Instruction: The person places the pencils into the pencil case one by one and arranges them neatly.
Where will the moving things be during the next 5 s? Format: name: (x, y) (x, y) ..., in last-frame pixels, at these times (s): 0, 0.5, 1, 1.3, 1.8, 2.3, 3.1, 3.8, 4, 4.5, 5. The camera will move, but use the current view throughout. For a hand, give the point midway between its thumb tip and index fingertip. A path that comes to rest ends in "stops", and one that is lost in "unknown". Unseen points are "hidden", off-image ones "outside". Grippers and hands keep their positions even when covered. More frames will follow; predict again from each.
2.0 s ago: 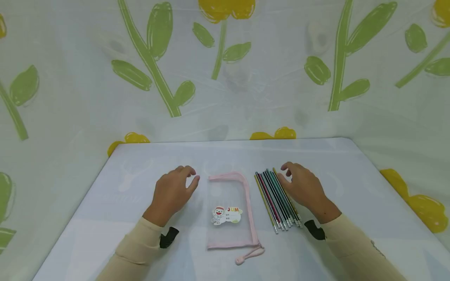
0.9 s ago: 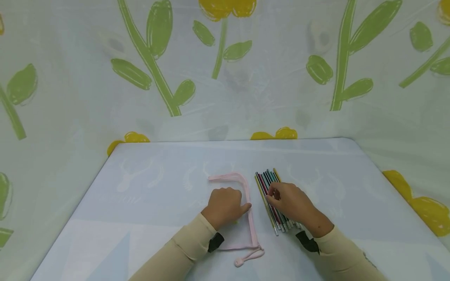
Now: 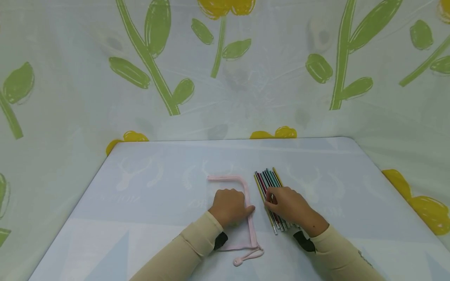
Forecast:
yellow striped pencil: (264, 204) (264, 204) (264, 204) (264, 204) (264, 204) (263, 205) (263, 201) (260, 189) (260, 186) (252, 183) (248, 186)
left hand: (244, 211) (242, 211) (240, 212) (238, 213) (236, 212) (233, 212) (232, 210) (231, 213) (231, 213) (231, 212) (233, 210)
right hand: (265, 205) (265, 206) (265, 208) (265, 208) (262, 202) (260, 201) (264, 200) (258, 187) (258, 178) (253, 174) (247, 178)

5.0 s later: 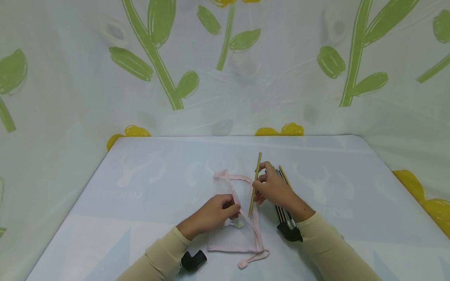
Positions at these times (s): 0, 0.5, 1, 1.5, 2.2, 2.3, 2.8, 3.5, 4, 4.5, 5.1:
yellow striped pencil: (255, 185) (250, 192) (249, 195) (245, 201) (244, 208) (244, 208) (242, 210) (241, 213) stops
right hand: (254, 177) (249, 185) (249, 184) (244, 188) (241, 195) (241, 197) (240, 201) (240, 202) (239, 202) (244, 196) (257, 189)

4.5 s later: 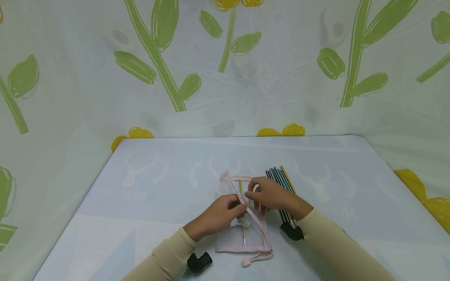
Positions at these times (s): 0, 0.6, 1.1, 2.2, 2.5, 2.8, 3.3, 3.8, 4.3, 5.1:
dark blue striped pencil: (276, 201) (276, 201) (276, 201) (276, 201) (276, 201) (276, 201) (272, 202) (272, 202) (271, 198) (269, 191)
right hand: (246, 196) (259, 189) (264, 188) (271, 192) (271, 194) (271, 195) (270, 199) (270, 200) (270, 195) (269, 188)

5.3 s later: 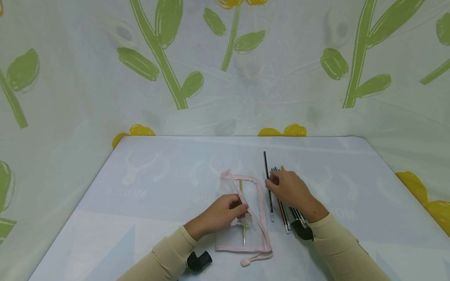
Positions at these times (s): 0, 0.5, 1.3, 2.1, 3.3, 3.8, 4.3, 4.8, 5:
dark blue striped pencil: (269, 187) (264, 185) (261, 186) (256, 197) (250, 207) (249, 211) stops
right hand: (268, 186) (262, 183) (261, 178) (256, 189) (250, 197) (247, 202) (246, 202) stops

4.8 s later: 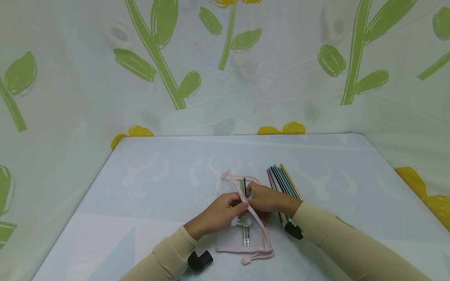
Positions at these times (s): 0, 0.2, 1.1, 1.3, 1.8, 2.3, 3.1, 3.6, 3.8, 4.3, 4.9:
right hand: (243, 202) (242, 202) (250, 196) (253, 192) (263, 187) (270, 190) (273, 196) stops

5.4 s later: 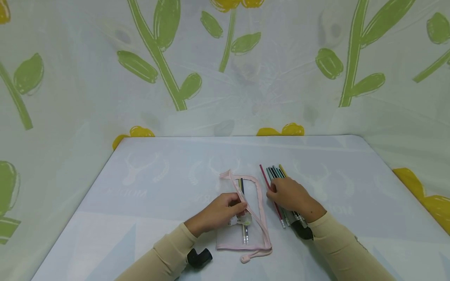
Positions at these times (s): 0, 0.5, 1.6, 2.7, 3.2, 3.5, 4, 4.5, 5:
red striped pencil: (272, 196) (269, 187) (268, 184) (264, 185) (262, 187) (260, 189) (259, 191) (258, 193) (256, 196)
right hand: (271, 195) (269, 187) (267, 175) (264, 174) (262, 177) (259, 180) (257, 182) (257, 180) (255, 184)

